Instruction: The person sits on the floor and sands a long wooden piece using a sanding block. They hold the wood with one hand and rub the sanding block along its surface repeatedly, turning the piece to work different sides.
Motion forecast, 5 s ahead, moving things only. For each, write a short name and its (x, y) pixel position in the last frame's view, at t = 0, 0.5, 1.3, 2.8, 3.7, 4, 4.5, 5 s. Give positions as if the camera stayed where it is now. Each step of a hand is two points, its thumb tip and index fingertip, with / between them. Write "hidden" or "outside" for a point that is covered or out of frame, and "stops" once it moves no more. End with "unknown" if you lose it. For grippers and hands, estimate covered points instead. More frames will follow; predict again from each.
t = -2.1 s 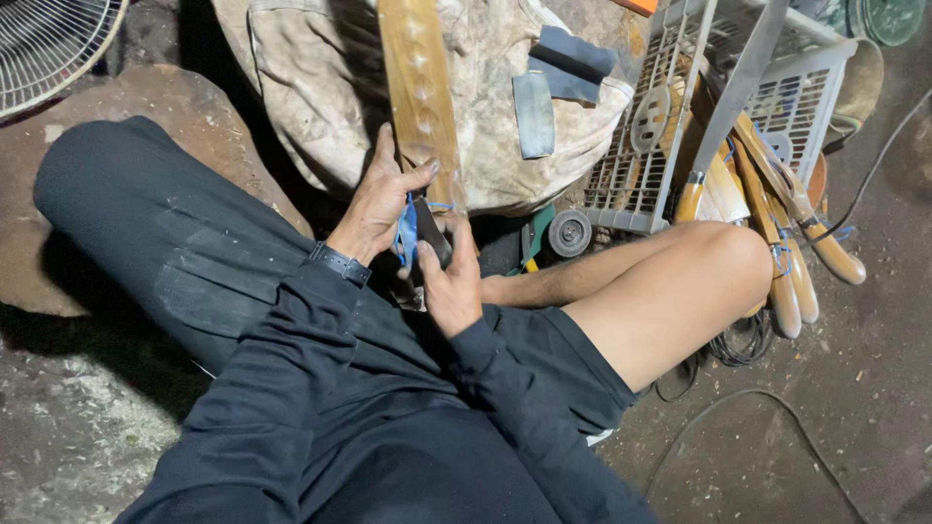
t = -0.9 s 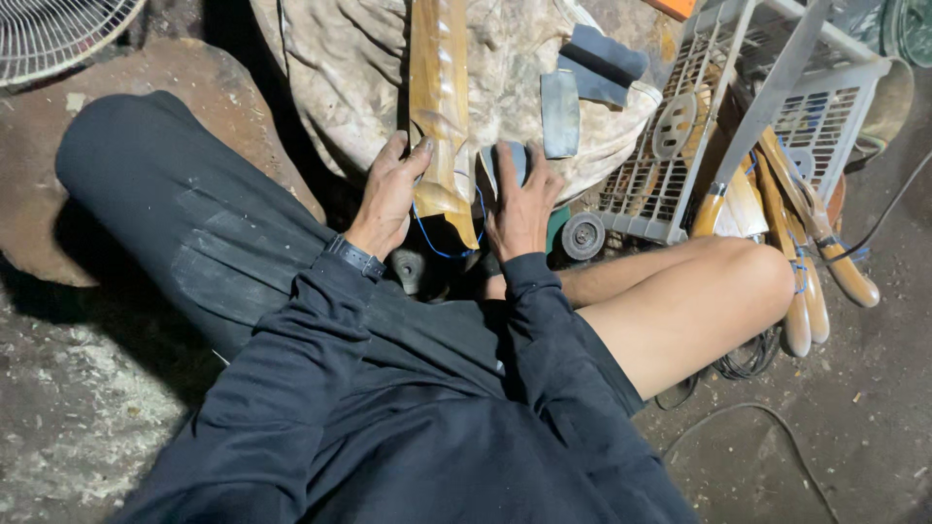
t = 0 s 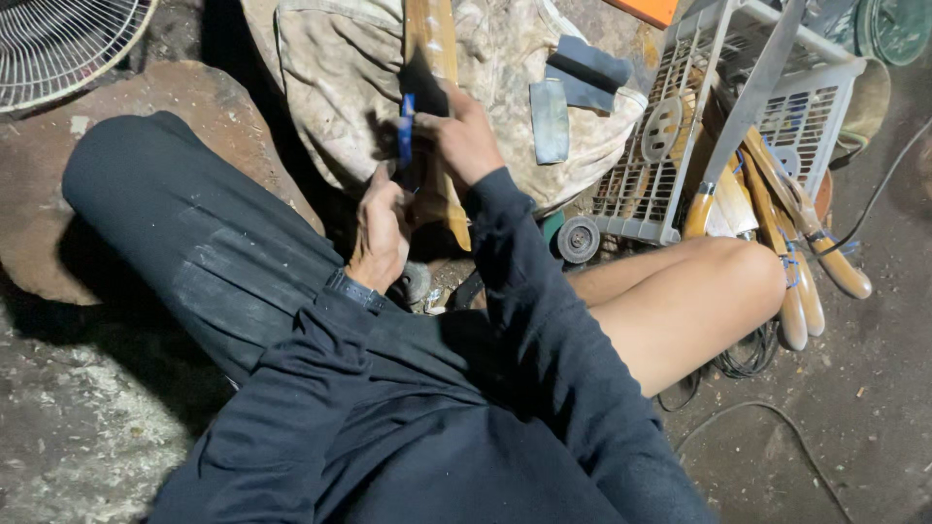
long carved wooden sheath with blue string: (434, 65) (431, 99) (415, 122) (384, 116) (394, 96) (395, 96) (399, 106) (394, 121)
blue-gray sandpaper sheet: (422, 87) (392, 171) (453, 175) (409, 148) (328, 134) (329, 126) (352, 176) (409, 196)
left hand: (402, 191)/(413, 161) (463, 170)/(434, 146) (396, 149)/(385, 146) (360, 130)/(369, 138) (371, 135)/(367, 139) (369, 137)/(368, 136) (367, 130)/(364, 135) (364, 132)/(360, 135)
right hand: (418, 112)/(414, 81) (429, 201)/(414, 132) (472, 216)/(440, 179) (464, 197)/(455, 146) (401, 201)/(383, 157) (404, 199)/(383, 152) (403, 210)/(387, 168) (473, 242)/(448, 197)

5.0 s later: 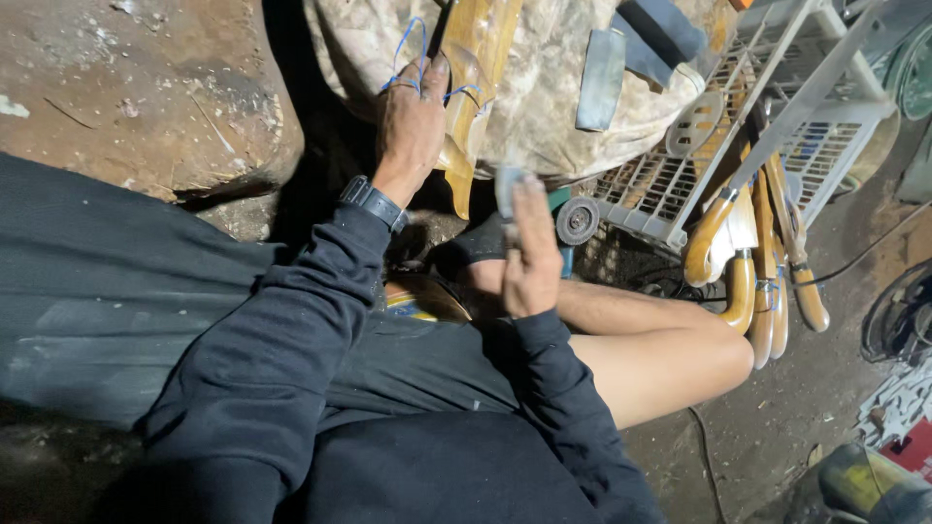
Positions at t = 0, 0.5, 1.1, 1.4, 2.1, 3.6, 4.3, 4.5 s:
long carved wooden sheath with blue string: (478, 61) (480, 66) (480, 81) (502, 95) hidden (489, 23) (484, 11) (484, 3)
blue-gray sandpaper sheet: (510, 192) (460, 152) (563, 113) (565, 92) stops
worn pale gray folded sandpaper: (600, 80) (600, 80) (600, 80) (610, 95) (488, 135) (518, 128) (492, 109) (490, 122)
left hand: (442, 61)/(427, 58) (445, 70)/(427, 63) (468, 80)/(452, 78) (499, 120)/(479, 102) unknown
right hand: (518, 241)/(516, 185) (472, 198)/(468, 144) (557, 150)/(598, 105) (596, 133)/(643, 96) (476, 162)/(486, 118) (530, 145)/(533, 139) (475, 142)/(497, 109) (482, 129)/(497, 104)

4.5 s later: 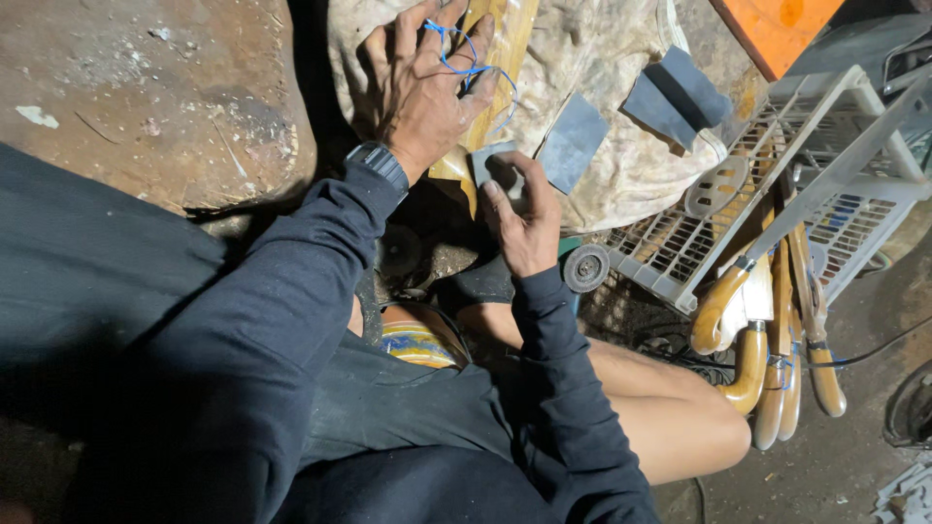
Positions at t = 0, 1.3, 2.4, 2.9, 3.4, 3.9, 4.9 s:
long carved wooden sheath with blue string: (499, 58) (517, 22) (521, 10) (521, 22) (523, 37) (525, 34) (514, 29)
worn pale gray folded sandpaper: (497, 170) (495, 155) (498, 128) (491, 132) (526, 193) (497, 177) (481, 133)
left hand: (487, 77)/(491, 22) (495, 81)/(494, 25) (495, 82)/(493, 33) (499, 84)/(499, 37) (502, 82)/(503, 35) (495, 89)/(498, 40) (490, 83)/(489, 33)
right hand: (486, 180)/(503, 157) (483, 165)/(512, 167) (484, 162)/(513, 162) (486, 164)/(514, 153) (507, 193)/(533, 197) (480, 165)/(513, 168) (483, 164)/(509, 162)

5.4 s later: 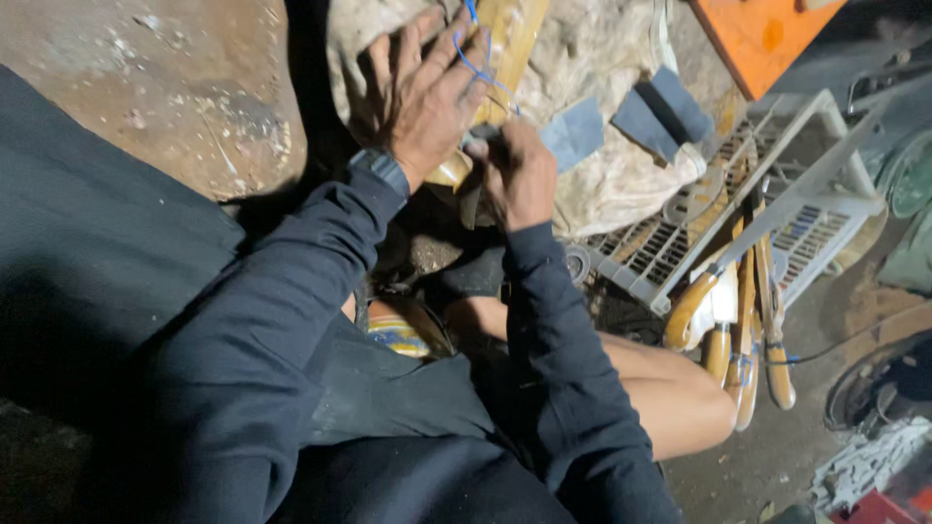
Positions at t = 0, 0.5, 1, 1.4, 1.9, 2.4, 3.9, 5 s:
long carved wooden sheath with blue string: (507, 51) (501, 84) (495, 102) (502, 101) (502, 117) (506, 81) (521, 70) (522, 88)
blue-gray sandpaper sheet: (572, 135) (572, 135) (542, 186) (556, 198) (590, 212) (462, 212) (480, 190) (469, 244)
worn pale gray folded sandpaper: (482, 140) (566, 118) (607, 133) stops
left hand: (484, 91)/(484, 44) (482, 86)/(484, 43) (480, 86)/(477, 57) (478, 87)/(481, 60) (488, 107)/(482, 25) (476, 93)/(482, 60) (488, 64)/(483, 41) (440, 174)/(469, 190)
right hand: (474, 166)/(501, 167) (583, 123)/(613, 119) (513, 190)/(555, 154) (530, 204)/(562, 179) (562, 220)/(580, 198) (463, 253)/(473, 186) (483, 204)/(490, 130) (459, 245)/(480, 201)

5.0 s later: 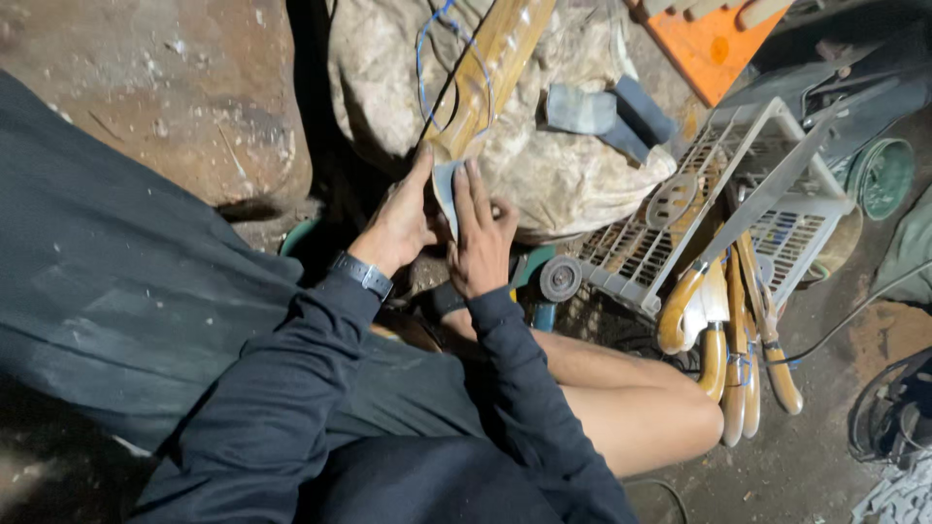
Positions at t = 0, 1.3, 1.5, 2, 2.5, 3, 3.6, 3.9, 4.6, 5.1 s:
long carved wooden sheath with blue string: (492, 70) (519, 51) (538, 35) (520, 42) (519, 28) (526, 36) (528, 83) (541, 77) (510, 59) (515, 77)
blue-gray sandpaper sheet: (449, 192) (536, 164) (550, 172) (472, 150) (464, 130) (456, 117) (520, 195) (494, 127) (459, 169) (473, 135)
left hand: (423, 152)/(453, 170) (469, 144)/(465, 94) (505, 150)/(512, 88) (456, 170)/(447, 115) (451, 160)/(447, 118) (454, 166)/(451, 124) (463, 173)/(454, 136) (458, 181)/(450, 141) (431, 143)/(437, 113) (441, 135)/(446, 122)
right hand: (444, 217)/(461, 170) (553, 181)/(535, 201) (555, 189)/(537, 213) (496, 198)/(481, 136) (473, 150)/(463, 94) (474, 142)/(462, 88) (511, 207)/(529, 171) (485, 161)/(505, 117) (452, 195)/(462, 156) (478, 209)/(475, 138)

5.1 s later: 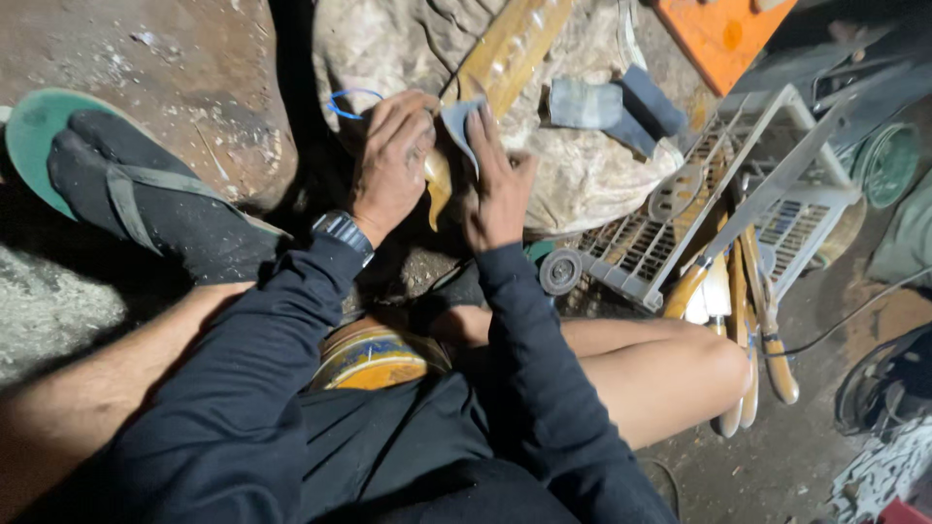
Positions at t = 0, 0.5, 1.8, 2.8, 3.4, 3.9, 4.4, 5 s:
long carved wooden sheath with blue string: (502, 65) (505, 58) outside (501, 146) (485, 149) (518, 193) (474, 193) (475, 173)
blue-gray sandpaper sheet: (463, 128) (461, 152) (480, 90) (404, 296) (376, 286) (361, 333) (525, 166) (461, 192)
left hand: (429, 131)/(434, 117) (461, 98)/(441, 83) (466, 102)/(468, 67) (457, 117)/(507, 166) (433, 128)/(474, 159) (492, 177)/(512, 177) (448, 186)/(457, 202) (439, 172)/(454, 196)
right hand: (472, 204)/(466, 131) (485, 231)/(476, 158) (489, 135)/(505, 68) (449, 308)/(448, 257) (446, 312)/(431, 235) (433, 319)/(415, 268) (515, 233)/(523, 179) (500, 237)/(492, 180)

